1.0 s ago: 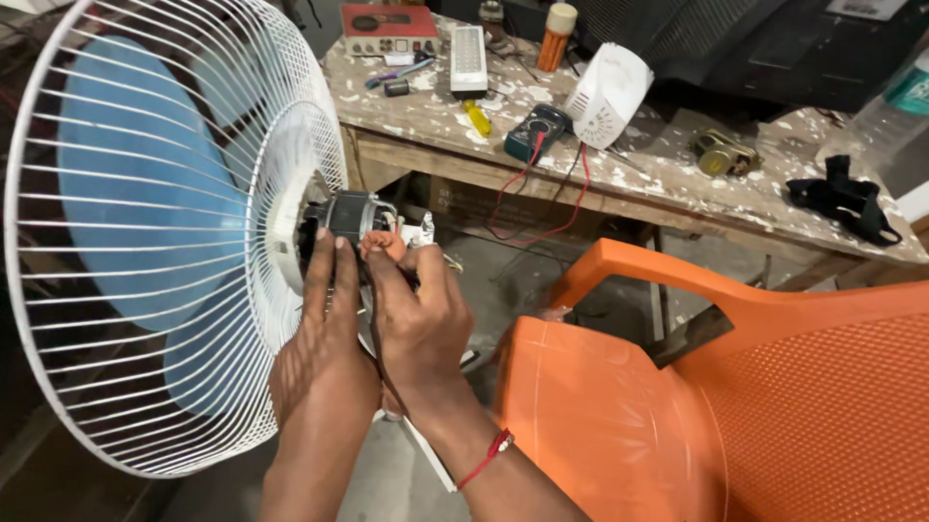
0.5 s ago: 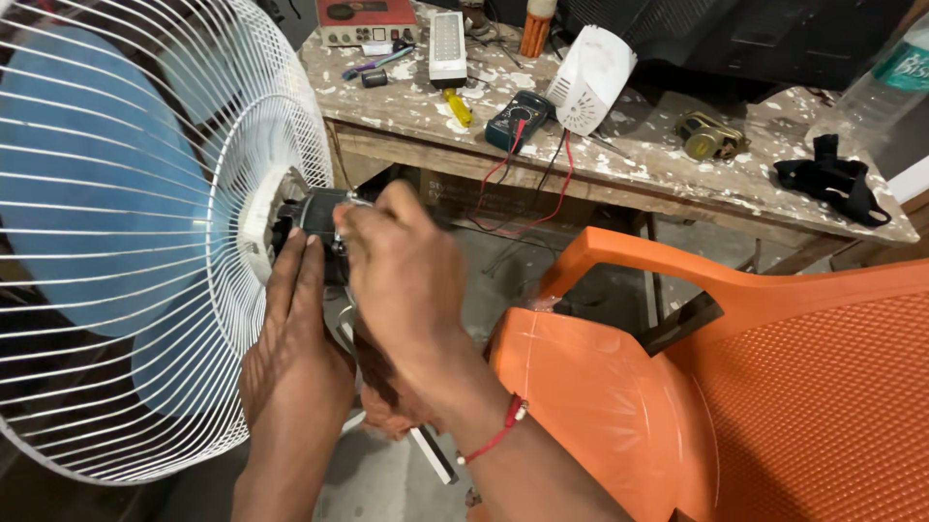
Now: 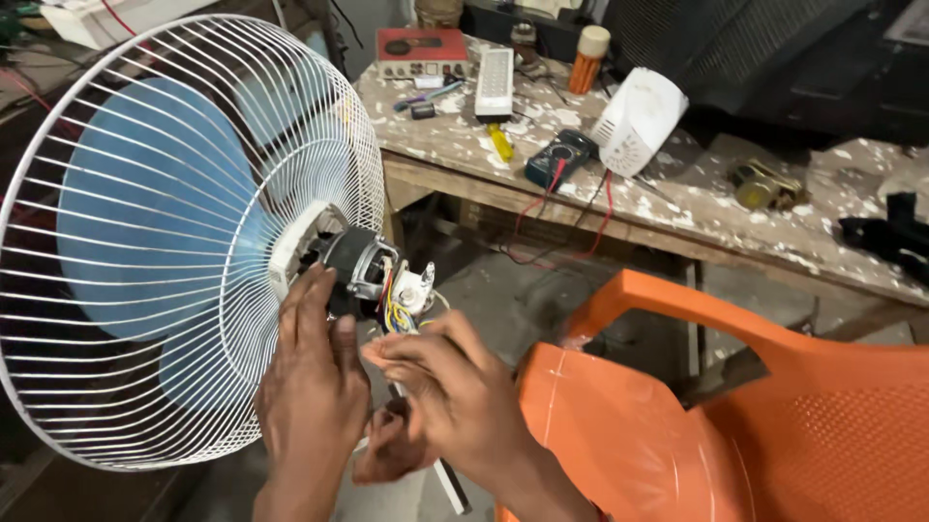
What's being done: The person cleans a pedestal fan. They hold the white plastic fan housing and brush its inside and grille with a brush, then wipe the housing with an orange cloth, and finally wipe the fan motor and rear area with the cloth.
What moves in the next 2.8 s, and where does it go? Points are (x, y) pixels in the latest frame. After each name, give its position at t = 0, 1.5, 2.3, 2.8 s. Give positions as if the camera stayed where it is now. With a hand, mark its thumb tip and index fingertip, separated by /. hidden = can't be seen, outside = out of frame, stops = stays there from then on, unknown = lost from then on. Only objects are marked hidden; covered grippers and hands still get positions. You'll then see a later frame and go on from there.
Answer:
orange cloth: (395, 435) (428, 326) (434, 353) (440, 344)
white pedestal fan with blue blades: (261, 254) (289, 225) stops
left hand: (352, 329)/(325, 277) (377, 307)/(334, 291) (365, 315)/(320, 295) (374, 304)/(313, 289)
right hand: (400, 373)/(389, 358) (350, 244)/(344, 238) (371, 233)/(368, 232) (376, 236)/(382, 238)

